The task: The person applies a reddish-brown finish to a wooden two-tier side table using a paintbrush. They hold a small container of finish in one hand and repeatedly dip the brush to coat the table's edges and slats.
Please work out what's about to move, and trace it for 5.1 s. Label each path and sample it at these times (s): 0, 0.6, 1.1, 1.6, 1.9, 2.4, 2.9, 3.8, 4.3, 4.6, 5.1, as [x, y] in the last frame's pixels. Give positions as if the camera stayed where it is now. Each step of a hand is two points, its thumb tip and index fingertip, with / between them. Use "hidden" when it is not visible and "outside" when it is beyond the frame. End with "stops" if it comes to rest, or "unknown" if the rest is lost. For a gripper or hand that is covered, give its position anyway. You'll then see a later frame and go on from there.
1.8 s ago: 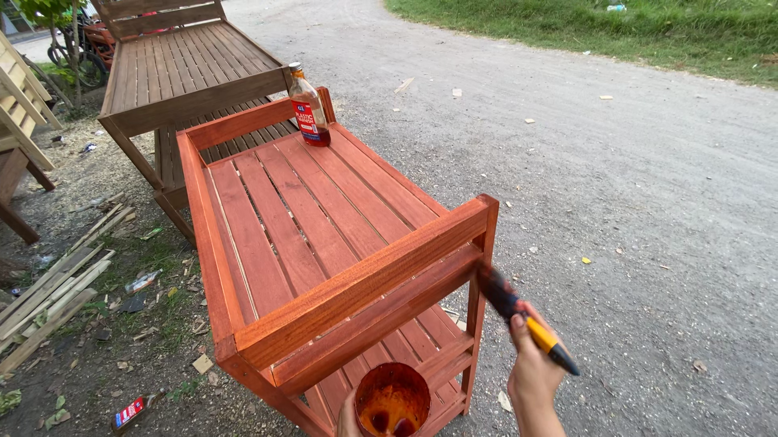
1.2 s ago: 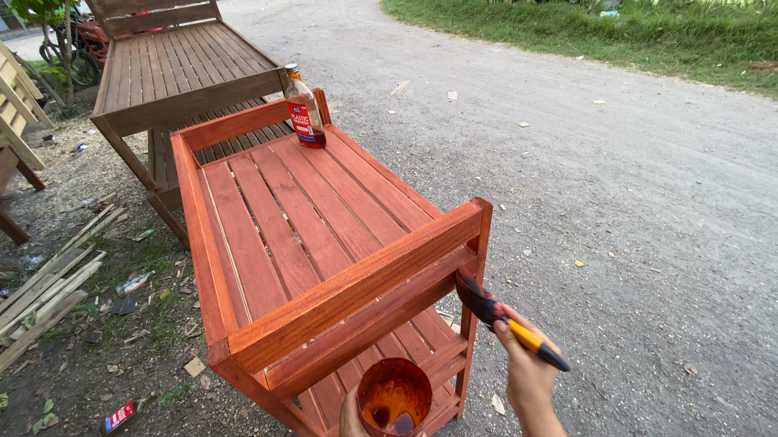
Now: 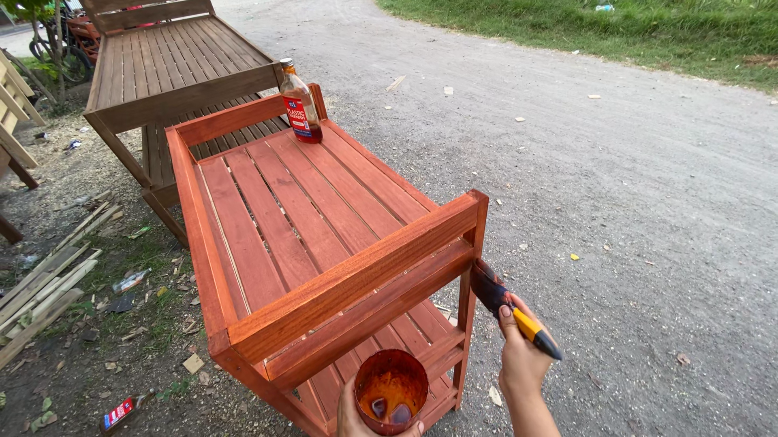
paintbrush with yellow and black handle: [513, 311] [496, 304] [401, 368] [356, 412] [351, 417] [421, 349] [473, 305] [381, 385] [345, 389] [402, 339] [457, 303]
small round red cup of finish: [390, 391] [380, 395] outside [342, 430] [350, 428] [347, 406] [357, 409] outside outside [326, 435] [340, 420]
left hand: [416, 423]/[368, 362] [409, 426]/[356, 365] [332, 430]/[265, 406] outside/[301, 401] outside/[309, 401] outside/[311, 391] outside/[322, 389] outside/[272, 416] outside/[267, 432] outside/[285, 419] outside/[303, 402]
right hand: [502, 309]/[508, 296] [488, 300]/[492, 286] [385, 374]/[391, 349] [343, 424]/[342, 402] outside/[342, 406] [417, 362]/[409, 340] [467, 313]/[472, 292] [368, 392]/[373, 366] [342, 400]/[333, 383] [403, 347]/[396, 326] [456, 312]/[449, 289]

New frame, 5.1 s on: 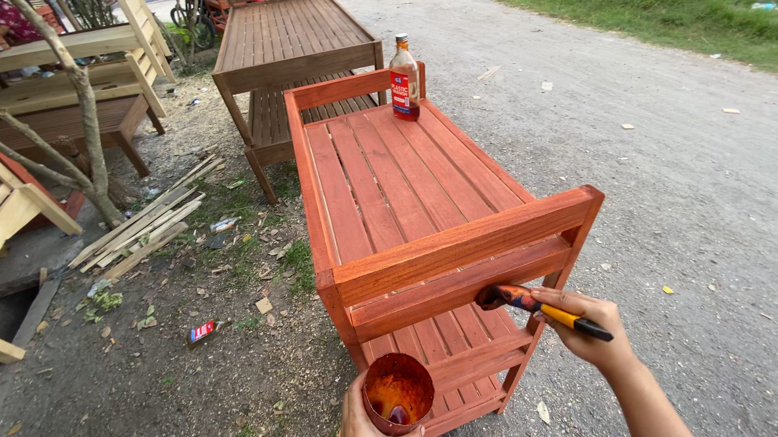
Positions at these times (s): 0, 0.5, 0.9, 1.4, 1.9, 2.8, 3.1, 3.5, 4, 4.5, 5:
paintbrush with yellow and black handle: [541, 308] [649, 281] [519, 335] [431, 365] [411, 412] [470, 349] [474, 322] [586, 315] [423, 370] [409, 370] [531, 316]
small round red cup of finish: [397, 392] [419, 384] [399, 392] [382, 405] [409, 409] [398, 390] [398, 393] [397, 387] [347, 402] [343, 409] [388, 390]
left hand: [419, 427]/[365, 366] [442, 413]/[388, 351] [421, 397]/[365, 351] [404, 436]/[350, 377] [424, 430]/[372, 373] [421, 422]/[371, 367] [419, 428]/[369, 368] [418, 421]/[369, 363] [376, 423]/[322, 378] [371, 423]/[317, 377] [413, 410]/[356, 355]
right hand: [538, 317]/[535, 292] [641, 283]/[652, 274] [506, 335]/[523, 316] [419, 380]/[423, 349] [409, 429]/[401, 394] [465, 366]/[461, 336] [471, 334]/[470, 307] [579, 318]/[590, 298] [413, 370]/[427, 347] [405, 380]/[401, 357] [526, 324]/[531, 299]

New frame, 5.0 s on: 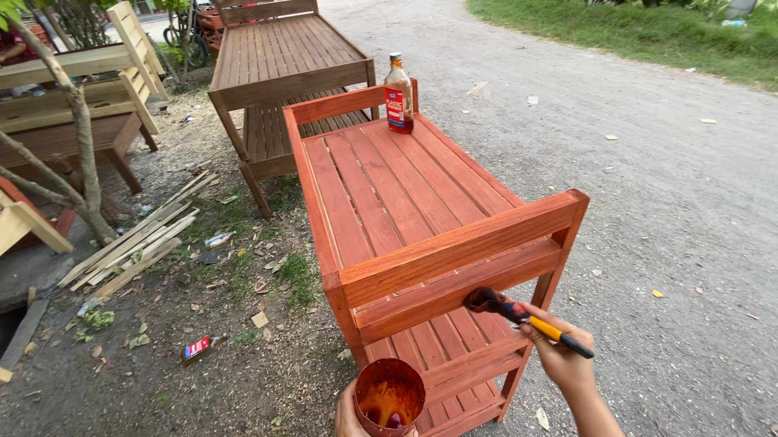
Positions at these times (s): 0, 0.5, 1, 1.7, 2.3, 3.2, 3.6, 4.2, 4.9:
paintbrush with yellow and black handle: [526, 319] [592, 302] [554, 329] [393, 345] [534, 279] [405, 331] [407, 329] [394, 338] [458, 343]
small round red cup of finish: [389, 397] [406, 389] [409, 377] [374, 396] [374, 394] [326, 404] [316, 404] [330, 401] [361, 399]
left hand: [414, 415]/[356, 363] [433, 416]/[377, 356] [442, 401]/[383, 342] [408, 402]/[351, 354] [398, 420]/[342, 371] [355, 425]/[309, 377] [348, 424]/[298, 377] [360, 425]/[308, 374] [387, 427]/[335, 371]
right hand: [521, 327]/[526, 303] [582, 303]/[592, 290] [548, 338]/[553, 311] [395, 358]/[385, 332] [529, 300]/[525, 271] [406, 318]/[405, 323] [407, 322]/[405, 320] [384, 333]/[393, 319] [462, 337]/[459, 329]

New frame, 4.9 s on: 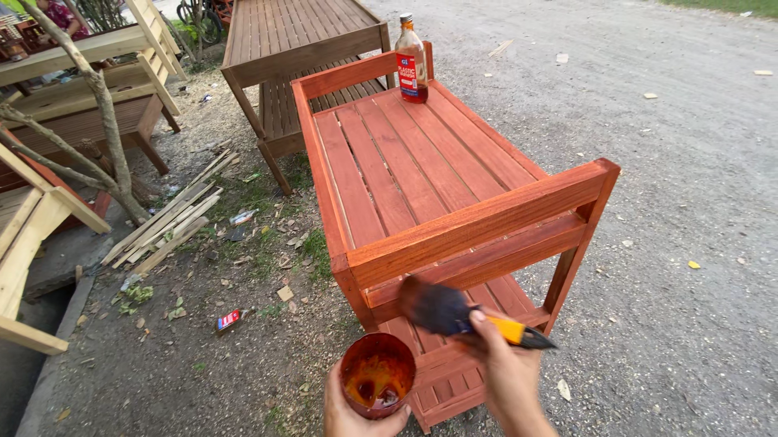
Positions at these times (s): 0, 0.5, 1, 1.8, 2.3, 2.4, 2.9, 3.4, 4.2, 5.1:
paintbrush with yellow and black handle: [475, 320] [589, 266] [587, 256] [429, 333] [380, 332] [356, 331] [289, 304] [291, 274] [364, 296] outside
small round red cup of finish: [377, 374] [500, 354] [507, 351] [358, 366] [321, 351] [312, 346] [295, 313] [302, 273] [321, 241] [340, 326]
left hand: [403, 401]/[351, 346] [518, 392]/[470, 320] [530, 385]/[476, 315] [386, 388]/[334, 343] [344, 380]/[286, 332] [333, 377]/[279, 326] [310, 329]/[271, 280] [306, 289]/[287, 240] [312, 266]/[331, 216] [311, 348]/[364, 291]
right hand: [479, 315]/[476, 306] [597, 273]/[572, 252] [586, 262]/[585, 236] [420, 346]/[418, 321] [371, 340]/[374, 313] [346, 339]/[348, 315] [276, 314]/[285, 289] [282, 282]/[283, 263] [368, 290]/[376, 284] [338, 432]/outside

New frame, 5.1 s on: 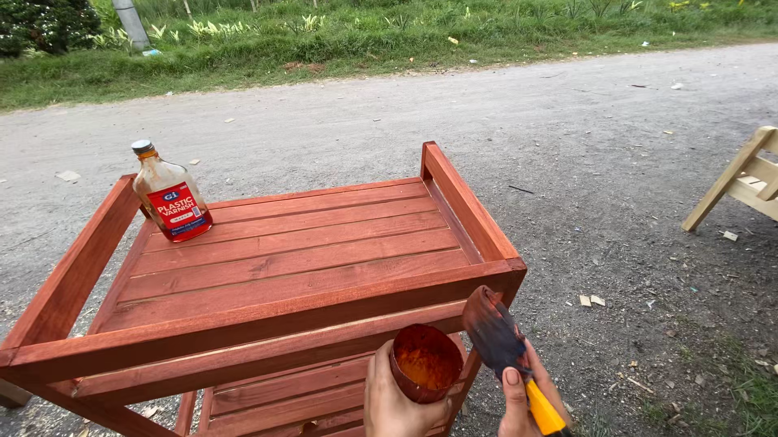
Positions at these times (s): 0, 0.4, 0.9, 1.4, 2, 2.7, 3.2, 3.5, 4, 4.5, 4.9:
paintbrush with yellow and black handle: [518, 370] [483, 352] [453, 380] [503, 341] [465, 348] [386, 369] [173, 421] [164, 405] outside outside [119, 405]
small round red cup of finish: [425, 363] [375, 399] [336, 400] [372, 391] [359, 392] [318, 403] outside outside outside outside outside
left hand: [445, 399]/[392, 336] [381, 411]/[344, 361] [350, 417]/[322, 359] [379, 412]/[348, 354] [375, 421]/[339, 358] [331, 430]/[295, 368] outside/[142, 412] outside/[55, 435] outside outside outside
right hand: [513, 365]/[528, 341] [467, 343]/[498, 325] [439, 371]/[470, 355] [489, 330]/[520, 318] [460, 334]/[488, 319] [373, 361]/[406, 335] [171, 413]/[189, 374] [134, 413]/[150, 367] outside outside [135, 418]/[99, 409]

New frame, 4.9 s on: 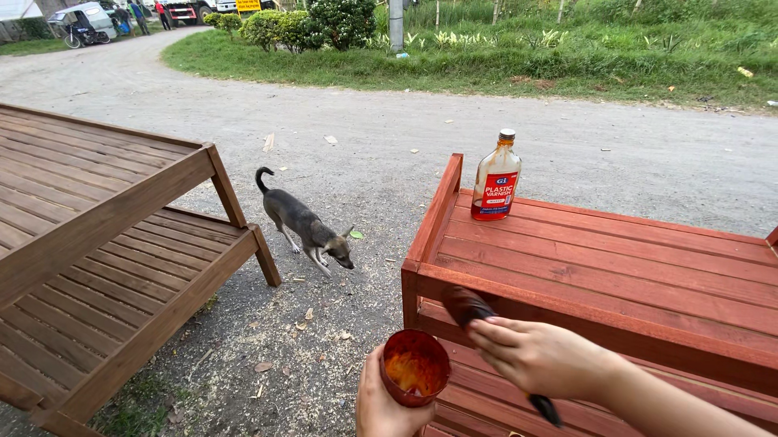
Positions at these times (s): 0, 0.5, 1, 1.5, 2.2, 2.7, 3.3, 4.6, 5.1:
paintbrush with yellow and black handle: [498, 350] [597, 371] [475, 355] [516, 361] [450, 325] [467, 331] [442, 326] [422, 386] [491, 386]
small round red cup of finish: [415, 367] [410, 368] [398, 366] [414, 366] [398, 365] [380, 362] [347, 365] [352, 354] [357, 356]
left hand: [430, 403]/[384, 339] [427, 403]/[382, 339] [422, 401]/[371, 341] [429, 404]/[382, 337] [422, 399]/[377, 338] [403, 394]/[353, 339] [373, 391]/[323, 343] [363, 388]/[334, 327] [367, 393]/[341, 329]
right hand: [509, 367]/[483, 344] [609, 423]/[574, 387] [479, 367]/[461, 350] [522, 373]/[500, 352] [453, 335]/[436, 315] [474, 343]/[450, 320] [449, 341]/[426, 320] [431, 393]/[411, 370] [477, 382]/[494, 363]

